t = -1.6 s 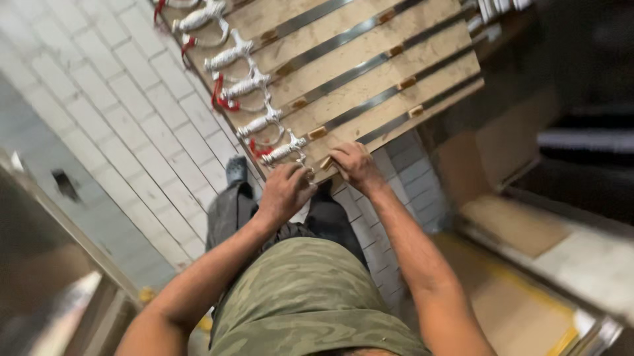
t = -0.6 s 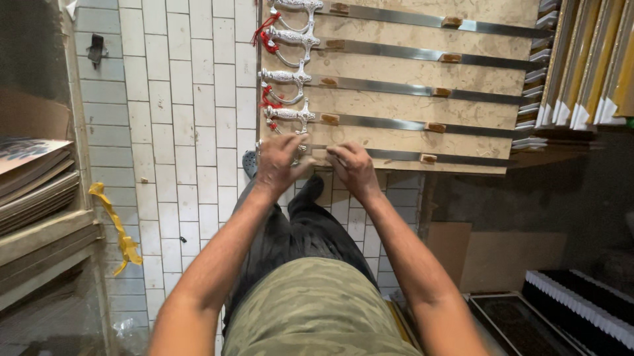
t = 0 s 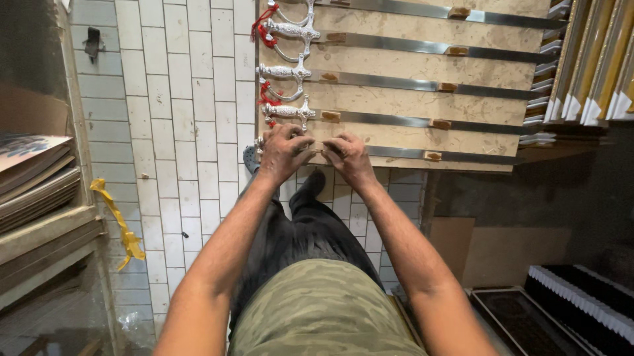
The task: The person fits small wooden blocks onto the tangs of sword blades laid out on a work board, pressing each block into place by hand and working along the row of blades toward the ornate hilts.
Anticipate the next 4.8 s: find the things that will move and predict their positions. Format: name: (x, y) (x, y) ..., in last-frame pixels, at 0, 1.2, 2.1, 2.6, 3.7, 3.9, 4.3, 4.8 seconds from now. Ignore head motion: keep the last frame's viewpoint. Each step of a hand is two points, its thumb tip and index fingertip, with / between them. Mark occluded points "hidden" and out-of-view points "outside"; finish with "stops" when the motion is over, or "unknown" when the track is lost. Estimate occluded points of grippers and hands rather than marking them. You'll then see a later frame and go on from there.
small wooden block: (318, 148) (307, 149) (301, 151) stops
small wooden block: (433, 156) (433, 156) (452, 159) (445, 164) (436, 158) (439, 158) (434, 157) (431, 158)
left hand: (317, 152)/(314, 138) (302, 158)/(301, 136) (428, 167)/(429, 154) (424, 170)/(416, 157) (426, 165)/(427, 153) stops
right hand: (322, 152)/(324, 142) (322, 143)/(325, 133) (436, 163)/(438, 153) (439, 170)/(444, 164) (441, 163)/(449, 154) (447, 158)/(451, 154) (432, 154)/(444, 150) (431, 151)/(449, 143)

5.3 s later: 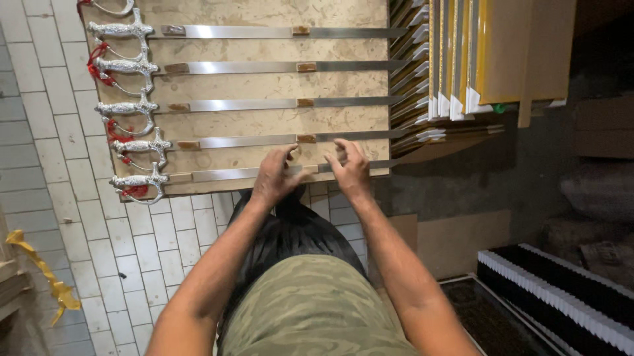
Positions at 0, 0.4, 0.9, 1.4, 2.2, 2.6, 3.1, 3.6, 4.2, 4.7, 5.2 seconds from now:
small wooden block: (188, 145) (188, 145) (188, 145) (188, 145) (188, 145) (188, 145) (188, 145) (192, 143) (191, 172) (191, 143) (191, 143)
left hand: (306, 171)/(297, 143) (304, 141)/(300, 131) (312, 148)/(307, 157) (308, 145)/(305, 128) (310, 140)/(307, 130) (312, 138)/(308, 128) (294, 150)/(286, 114) (181, 153)/(176, 137) (180, 173)/(185, 181) (177, 154)/(171, 132) (177, 146)/(171, 135)
right hand: (325, 154)/(334, 139) (333, 144)/(337, 129) (322, 154)/(321, 142) (314, 142)/(314, 130) (317, 133)/(328, 126) (315, 133)/(330, 121) (328, 131)/(343, 122) (246, 163)/(253, 152) (192, 174)/(178, 160) (190, 145)/(189, 135) (188, 144)/(186, 132)

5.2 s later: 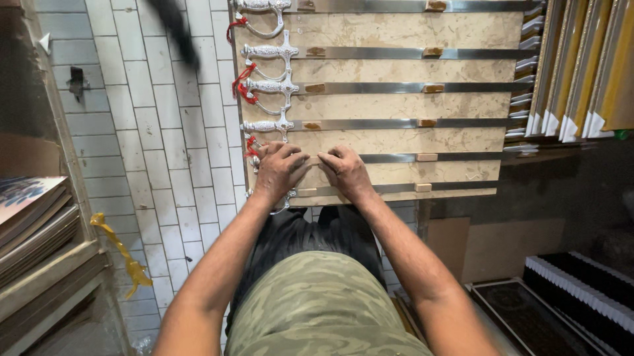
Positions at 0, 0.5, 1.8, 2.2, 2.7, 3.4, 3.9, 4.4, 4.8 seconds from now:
small wooden block: (312, 126) (312, 126) (312, 126) (312, 126) (319, 139) (305, 122) stops
left hand: (310, 166)/(308, 156) (309, 167)/(308, 156) (311, 166)/(307, 156) (316, 157)/(301, 130) (318, 147)/(310, 143) (298, 137)/(292, 110) (301, 129)/(298, 117) stops
right hand: (319, 164)/(320, 153) (324, 157)/(331, 149) (340, 147)/(349, 140) (376, 170)/(383, 165) (355, 165)/(361, 152) (313, 126)/(314, 115) (309, 127)/(309, 115) (308, 127)/(316, 106) (310, 115)/(319, 102)

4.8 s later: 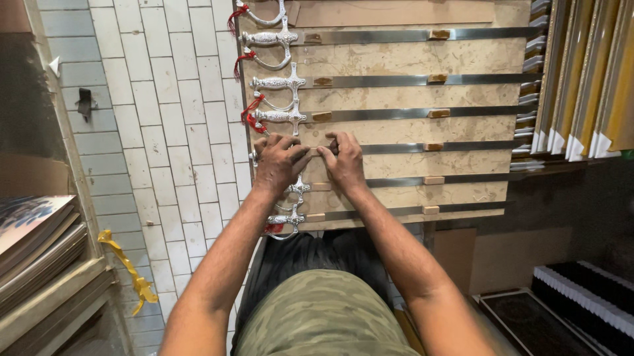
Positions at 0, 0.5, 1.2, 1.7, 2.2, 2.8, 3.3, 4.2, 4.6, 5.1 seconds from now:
small wooden block: (433, 146) (433, 146) (438, 145) (451, 181) (435, 146) stops
left hand: (312, 156)/(308, 149) (315, 164)/(308, 142) (443, 152)/(443, 137) (454, 183)/(447, 190) (444, 154)/(443, 134) (446, 149)/(445, 139) (446, 148)/(446, 137) (448, 137)/(442, 113) (455, 114)/(450, 106) (451, 122)/(435, 111)
right hand: (318, 146)/(327, 133) (329, 142)/(342, 123) (512, 176)/(520, 169) (485, 185)/(480, 175) (453, 150)/(456, 139) (449, 150)/(451, 137) (448, 143)/(459, 135) (489, 145)/(502, 137) (490, 139)/(500, 129) (469, 119)/(469, 112)

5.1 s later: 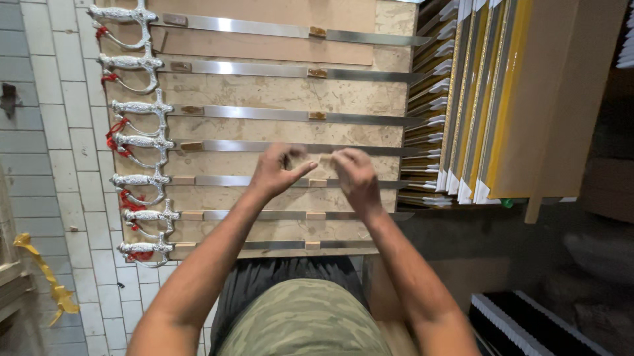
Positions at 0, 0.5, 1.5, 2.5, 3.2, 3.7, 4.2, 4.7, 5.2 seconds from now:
small wooden block: (191, 146) (191, 146) (191, 146) (188, 148) (169, 182) (177, 145) stops
left hand: (313, 165)/(302, 153) (316, 155)/(316, 141) (320, 151)/(317, 142) (183, 156)/(177, 140) (166, 189)/(167, 196) (162, 156)/(152, 132) (171, 153)/(165, 138) stops
right hand: (333, 163)/(334, 156) (326, 153)/(329, 144) (326, 145)/(341, 130) (309, 197)/(315, 190) (175, 192)/(155, 176) (181, 150)/(181, 138) (182, 152)/(180, 139) (185, 153)/(177, 138) (187, 153)/(175, 137)

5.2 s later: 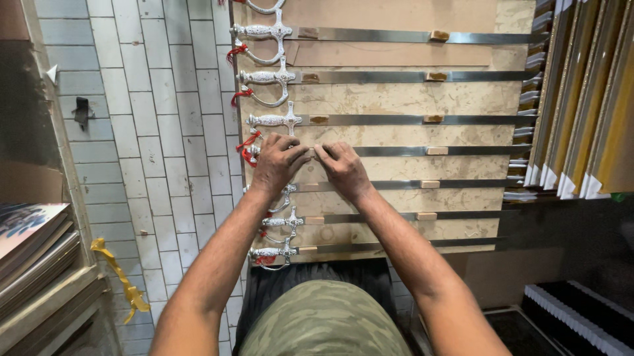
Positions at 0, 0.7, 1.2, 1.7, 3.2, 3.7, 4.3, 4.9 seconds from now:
small wooden block: (312, 152) (315, 152) (319, 152) (328, 151) stops
left hand: (309, 158)/(306, 148) (310, 158)/(307, 147) (312, 158)/(308, 148) (339, 160)/(332, 135) (443, 128)/(443, 107) (444, 122)/(445, 109) (446, 124)/(448, 113) (452, 122)/(454, 108)
right hand: (322, 160)/(315, 145) (318, 151)/(329, 139) (318, 148)/(332, 134) (442, 186)/(444, 185) (453, 123)/(454, 113) (451, 122)/(452, 111) (507, 115)/(511, 109) (447, 112)/(463, 104)

